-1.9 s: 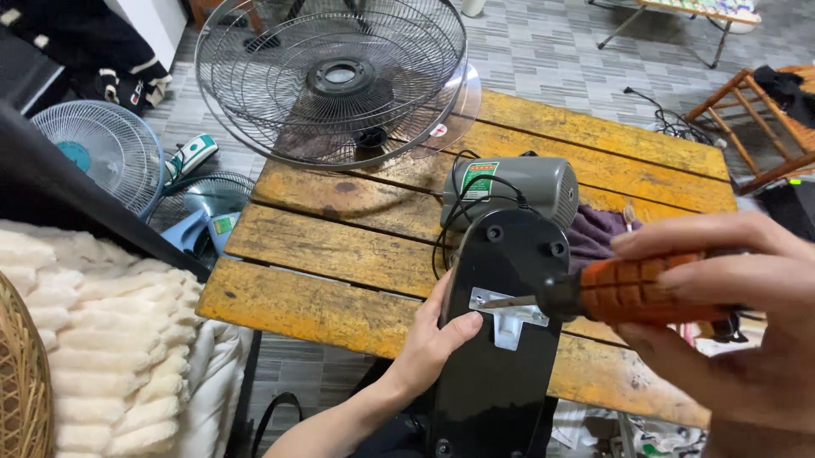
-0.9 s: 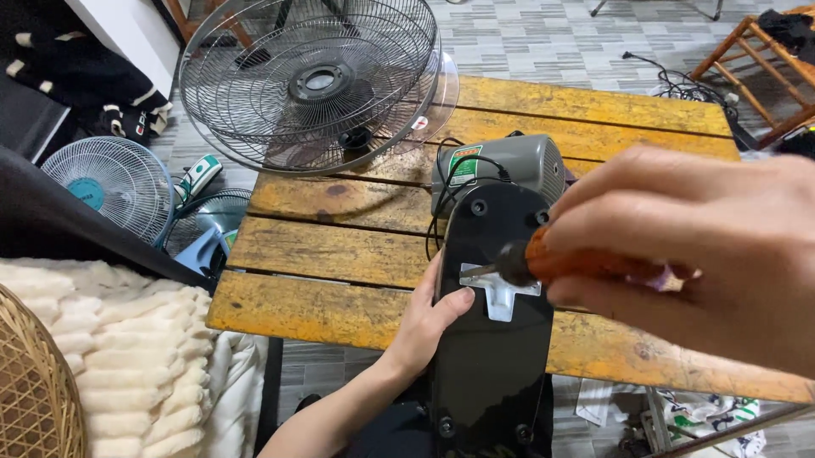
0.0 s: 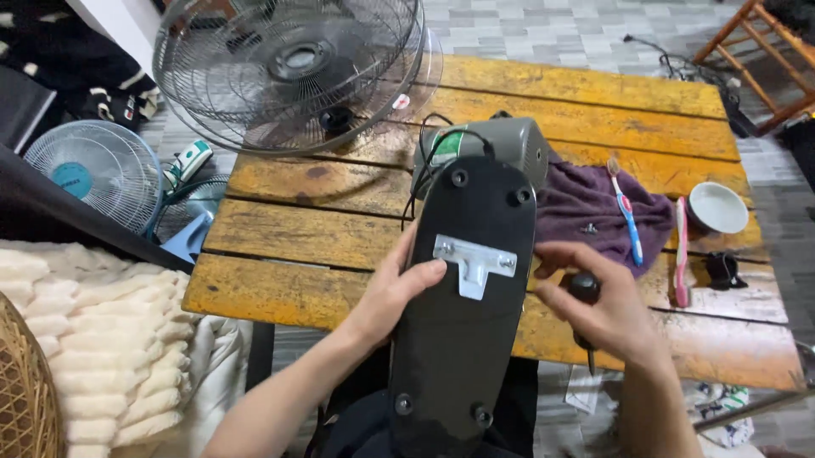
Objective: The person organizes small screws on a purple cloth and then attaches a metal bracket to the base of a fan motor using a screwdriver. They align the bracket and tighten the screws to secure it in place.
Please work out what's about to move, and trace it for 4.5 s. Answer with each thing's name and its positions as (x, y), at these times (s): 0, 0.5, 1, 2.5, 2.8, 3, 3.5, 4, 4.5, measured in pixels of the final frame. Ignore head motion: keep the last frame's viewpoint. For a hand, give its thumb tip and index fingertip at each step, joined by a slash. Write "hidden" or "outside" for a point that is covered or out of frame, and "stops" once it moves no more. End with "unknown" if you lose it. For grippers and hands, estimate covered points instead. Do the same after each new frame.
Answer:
orange-handled screwdriver: (585, 305) (583, 308) (580, 307) (623, 264) (613, 267) (605, 267) (546, 237) (528, 222) (543, 199)
black fan base with grey motor: (469, 267) (490, 265) (491, 259) (449, 231) (449, 236) (450, 236) (443, 235) (450, 232) (456, 231)
left hand: (439, 261)/(441, 213) (473, 270)/(459, 207) (479, 261)/(475, 176) (431, 237)/(450, 222) (433, 239)/(453, 224) (436, 239)/(455, 224) (431, 236)/(447, 224) (438, 229)/(450, 220) (442, 227)/(455, 214)
right hand: (538, 285)/(533, 251) (537, 294)/(543, 253) (534, 290)/(542, 247) (766, 306)/(730, 306) (715, 314)/(710, 307) (718, 320)/(711, 316) (648, 221)/(574, 227) (545, 244)/(568, 250) (555, 229)/(560, 216)

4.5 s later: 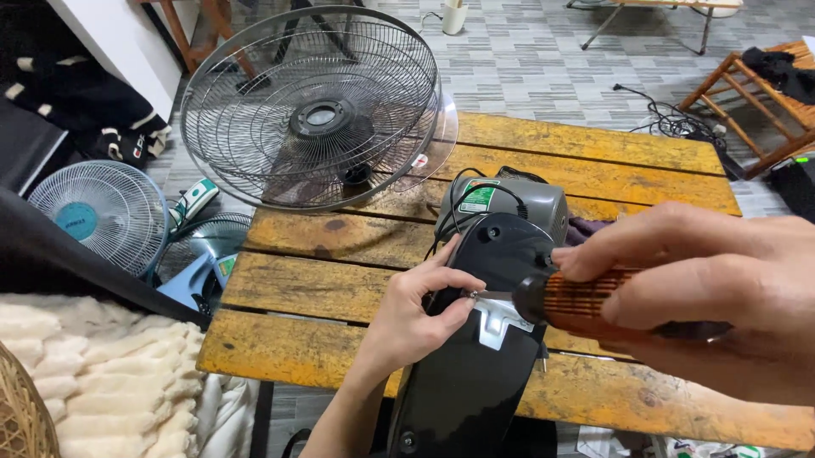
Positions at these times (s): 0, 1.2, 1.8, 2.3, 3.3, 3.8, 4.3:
orange-handled screwdriver: (586, 303) (609, 282) (558, 297) (583, 287) (594, 273) (583, 283) (567, 250)
right hand: (600, 335)/(604, 321) (602, 317)/(636, 233) (604, 331)/(608, 246) (579, 318)/(591, 226) (587, 314)/(594, 229) (533, 313)/(573, 254) (553, 294)/(553, 211)

